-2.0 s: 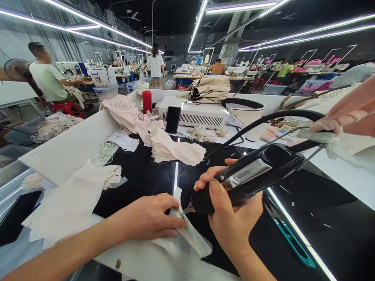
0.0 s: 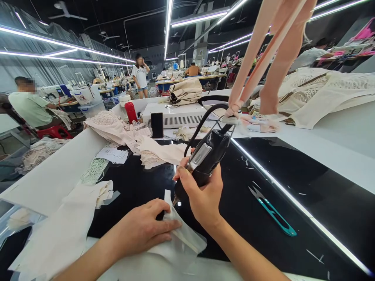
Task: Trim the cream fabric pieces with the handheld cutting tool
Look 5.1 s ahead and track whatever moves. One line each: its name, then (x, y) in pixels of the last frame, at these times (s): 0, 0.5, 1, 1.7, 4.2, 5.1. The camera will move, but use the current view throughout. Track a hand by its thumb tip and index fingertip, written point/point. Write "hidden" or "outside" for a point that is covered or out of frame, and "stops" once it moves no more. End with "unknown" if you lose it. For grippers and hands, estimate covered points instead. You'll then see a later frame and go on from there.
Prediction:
black handheld cutting tool: (204, 159) (206, 159) (204, 161) (204, 160) hidden (266, 132)
cream fabric piece: (179, 240) (179, 240) (179, 240) (175, 238) (167, 193) (168, 147)
left hand: (172, 235)/(180, 224) (170, 235)/(180, 223) (170, 232)/(179, 220) (167, 222)/(174, 216) (154, 167)/(160, 171) (153, 135)/(150, 133)

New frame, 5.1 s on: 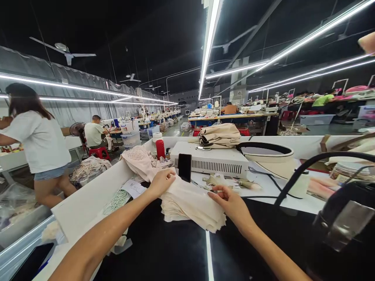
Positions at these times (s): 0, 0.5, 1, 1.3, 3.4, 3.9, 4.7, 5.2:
black handheld cutting tool: (346, 222) (346, 222) hidden hidden hidden hidden (366, 266) (314, 257)
cream fabric piece: (192, 200) (191, 203) (186, 206) stops
cream fabric piece: (68, 268) (68, 268) (68, 268) (66, 271) outside outside outside outside
left hand: (177, 177)/(175, 173) (172, 185)/(170, 180) (123, 202)/(122, 197) (112, 218)/(112, 211) (156, 247)/(160, 255) outside/(201, 275) outside outside
right hand: (209, 192)/(211, 192) (211, 202)/(208, 199) (198, 222)/(196, 218) (187, 238)/(185, 236) unknown

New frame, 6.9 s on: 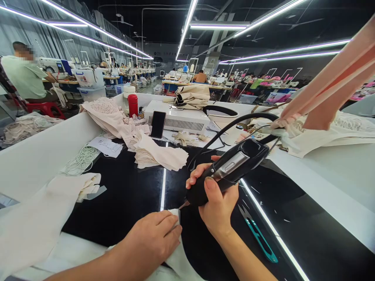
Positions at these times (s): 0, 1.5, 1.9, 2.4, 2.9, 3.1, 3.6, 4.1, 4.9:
black handheld cutting tool: (230, 169) (225, 170) (222, 170) (220, 169) (216, 171) (217, 170) (216, 170) (220, 170) (213, 170)
right hand: (204, 173)/(213, 161) (199, 176)/(208, 164) (197, 173)/(205, 166) (193, 173)/(203, 168) (189, 175)/(201, 165) (191, 175)/(200, 169) (190, 176)/(201, 167) (193, 175)/(201, 171) (188, 175)/(197, 171)

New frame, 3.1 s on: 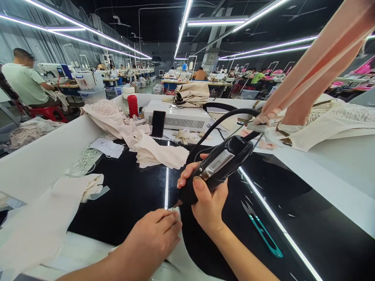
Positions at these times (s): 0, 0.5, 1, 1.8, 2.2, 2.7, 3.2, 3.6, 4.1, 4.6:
black handheld cutting tool: (217, 167) (216, 167) (220, 166) (213, 167) (257, 191) (259, 208) (255, 207) stops
cream fabric piece: (178, 261) (178, 262) (178, 261) (178, 262) (155, 226) (139, 218) (137, 218) (135, 218) stops
left hand: (179, 231)/(180, 222) (179, 229)/(180, 222) (178, 229)/(180, 223) (176, 227)/(179, 223) (159, 216)/(162, 206) (183, 243)/(184, 247) (179, 231)/(177, 238) (177, 237)/(178, 239) (177, 244)/(179, 243) (177, 244)/(178, 244)
right hand: (191, 173)/(201, 167) (191, 174)/(201, 164) (194, 172)/(201, 168) (188, 173)/(198, 168) (224, 200)/(225, 175) (225, 223)/(224, 190) (221, 220)/(221, 190) (223, 220)/(225, 191) (221, 216)/(223, 189) (218, 213)/(224, 187)

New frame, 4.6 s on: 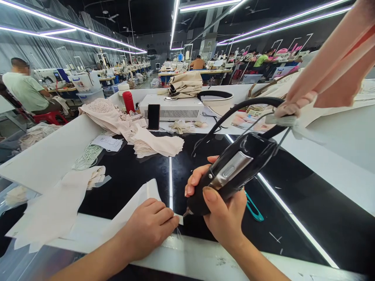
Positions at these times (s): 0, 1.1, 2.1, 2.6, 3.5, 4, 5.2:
black handheld cutting tool: (233, 171) (233, 175) (233, 167) (232, 166) (214, 163) (231, 163) (235, 173)
cream fabric piece: (137, 203) (138, 203) (154, 206) (148, 199) stops
left hand: (175, 219)/(177, 220) (175, 225)/(181, 219) (156, 225)/(163, 224) (174, 216)/(180, 219) (174, 219)/(178, 218) stops
right hand: (201, 181)/(209, 162) (203, 190)/(209, 168) (202, 178)/(210, 169) (201, 177)/(210, 166) (188, 172)/(198, 157) (200, 170)/(210, 156) (202, 185)/(210, 163)

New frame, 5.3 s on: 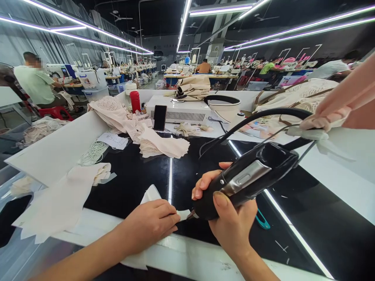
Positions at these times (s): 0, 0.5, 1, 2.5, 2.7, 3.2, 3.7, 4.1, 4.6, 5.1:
black handheld cutting tool: (247, 179) (247, 179) (243, 176) (249, 176) (247, 177) (232, 159) (227, 154) (215, 157) (210, 159) (210, 164)
cream fabric piece: (152, 197) (151, 196) (151, 196) (150, 195) (151, 195) (157, 226) (166, 228) (160, 225) stops
left hand: (180, 224)/(181, 221) (173, 215)/(179, 218) (172, 217)/(179, 217) (171, 216)/(178, 216) (171, 217)/(179, 218) (158, 207)/(163, 209) (174, 213)/(181, 202) (169, 222)/(171, 205) (169, 222)/(174, 205) (167, 222)/(177, 205)
right hand: (212, 187)/(221, 167) (213, 186)/(224, 168) (209, 184)/(219, 167) (214, 180)/(225, 165) (212, 181)/(224, 166) (204, 165)/(215, 161) (200, 163)/(209, 160) (193, 167)/(202, 165) (190, 168)/(198, 166) (188, 172)/(196, 169)

